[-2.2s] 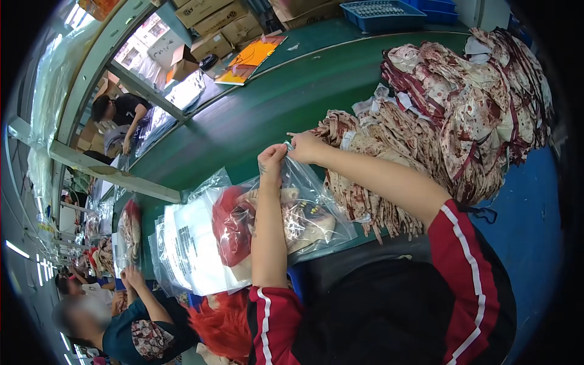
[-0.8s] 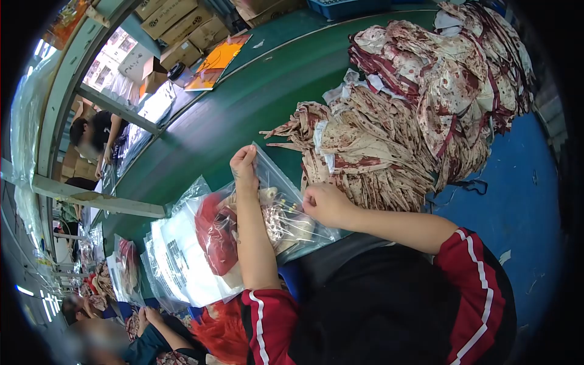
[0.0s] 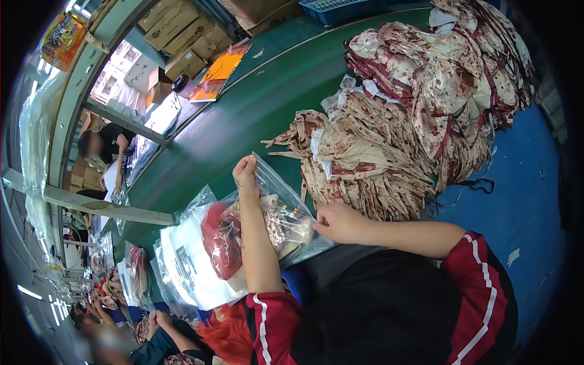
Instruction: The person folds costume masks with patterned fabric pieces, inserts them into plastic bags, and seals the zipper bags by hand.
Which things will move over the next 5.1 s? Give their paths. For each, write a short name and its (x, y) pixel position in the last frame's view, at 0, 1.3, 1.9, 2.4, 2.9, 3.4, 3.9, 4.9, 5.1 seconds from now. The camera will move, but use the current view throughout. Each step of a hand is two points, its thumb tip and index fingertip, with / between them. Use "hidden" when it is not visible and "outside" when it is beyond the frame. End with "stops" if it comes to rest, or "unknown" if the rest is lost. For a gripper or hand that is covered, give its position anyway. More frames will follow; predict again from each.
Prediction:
clear zipper bag with clown mask: (269, 224) (272, 224) (271, 225) (269, 226) (261, 225) (205, 147) (190, 155) stops
left hand: (253, 155)/(255, 157) (249, 156)/(251, 156) (251, 156)/(254, 156) (250, 155)/(245, 155) (282, 250)/(256, 228) (230, 172)/(213, 160) outside unknown
right hand: (318, 227)/(325, 227) (309, 211)/(316, 211) (325, 232)/(331, 233) (328, 238)/(338, 238) (331, 243)/(335, 241) stops

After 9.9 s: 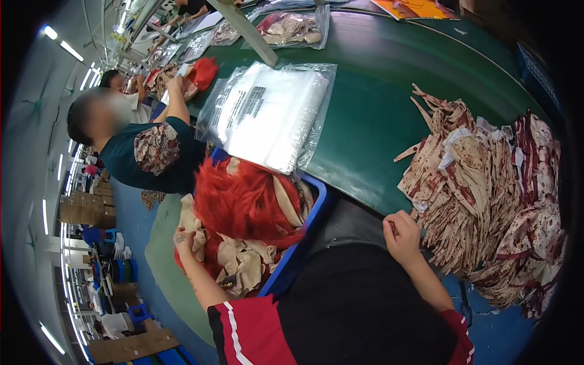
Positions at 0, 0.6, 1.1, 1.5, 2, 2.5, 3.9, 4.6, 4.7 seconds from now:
clown mask with red hair: (193, 233) (195, 219) (178, 142) (272, 106) (364, 112) (348, 143) (356, 141) (396, 125) (386, 133)
left hand: (195, 232)/(185, 229) (191, 200)/(184, 201) (133, 150)/(144, 141) (209, 74)/(224, 60) (340, 140)/(323, 108) (377, 184)/(382, 166) (310, 128)/(321, 101) (398, 202)/(408, 173) (396, 200)/(406, 170)
right hand: (387, 221)/(388, 223) (387, 224)/(390, 226) (387, 226)/(389, 228) (385, 232)/(388, 230) (349, 240)/(339, 218) (366, 175)/(364, 143) (308, 167)/(310, 137) (342, 166)/(349, 129) (336, 179)/(343, 141)

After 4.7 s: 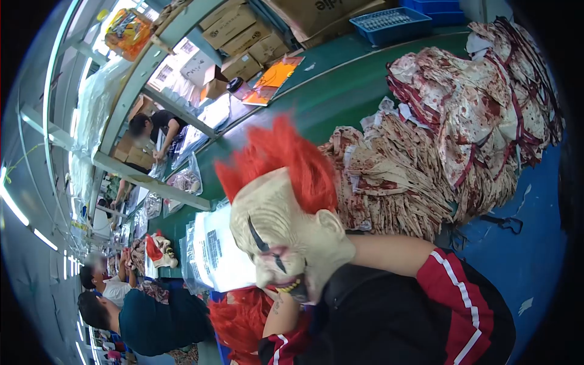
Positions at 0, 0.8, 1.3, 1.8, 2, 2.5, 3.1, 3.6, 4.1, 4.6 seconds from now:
clown mask with red hair: (283, 214) (274, 227) (273, 220) (285, 221) (286, 223) (276, 224) (282, 221) stops
left hand: (314, 248)/(298, 229) (282, 240)/(261, 221) (278, 226)/(269, 209) (287, 238)/(271, 223) (290, 243)/(273, 226) (290, 237)/(272, 218) (304, 250)/(299, 249) (298, 230)/(290, 214) (326, 234)/(317, 227) (322, 225)/(321, 218)
right hand: (283, 263)/(271, 237) (290, 244)/(282, 214) (289, 248)/(288, 228) (319, 240)/(319, 232) (323, 257)/(322, 251) (273, 231)/(254, 224) (279, 231)/(268, 220) (277, 225)/(269, 212) (334, 227)/(324, 219) (420, 210)/(415, 204)

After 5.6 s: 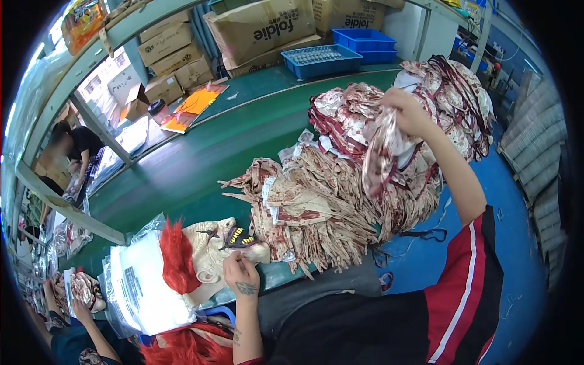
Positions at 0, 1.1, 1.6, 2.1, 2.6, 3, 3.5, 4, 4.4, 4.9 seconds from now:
blood-patterned ruffled fabric with red trim: (385, 148) (308, 217) (313, 221) (246, 276) (226, 265) (225, 269) (242, 278) (221, 256) (220, 258) (231, 294)
left hand: (242, 259)/(239, 253) (302, 242)/(308, 229) (263, 258)/(265, 248) (207, 314)/(198, 314) (196, 282)/(173, 272) (202, 287)/(169, 258) (226, 255)/(217, 223) (197, 258)/(176, 246) (200, 262)/(176, 250) (196, 284)/(169, 271)
right hand: (394, 109)/(387, 107) (337, 173)/(348, 156) (359, 203)/(369, 180) (298, 239)/(299, 218) (260, 224)/(262, 215) (246, 217)/(235, 209) (231, 245)/(209, 241) (238, 302)/(216, 286) (234, 299)/(215, 276) (229, 272)/(206, 239)

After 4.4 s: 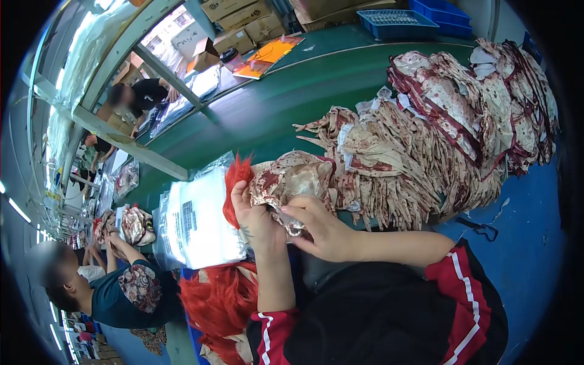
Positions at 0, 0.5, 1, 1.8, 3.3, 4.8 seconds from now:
blood-patterned ruffled fabric with red trim: (290, 190) (296, 225) (282, 228) (285, 196) (272, 189) (272, 189)
blood-patterned beige glove: hidden hidden hidden hidden (373, 134) (370, 147)
left hand: (267, 194)/(245, 179) (261, 210)/(237, 192) (270, 199)/(249, 203) (282, 166)/(268, 170) (356, 139)/(352, 123) (369, 146)/(351, 120)
right hand: (295, 234)/(284, 204) (297, 205)/(280, 167) (294, 235)/(288, 204) (317, 201)/(311, 183) (390, 137)/(385, 131) (377, 138)/(374, 130)

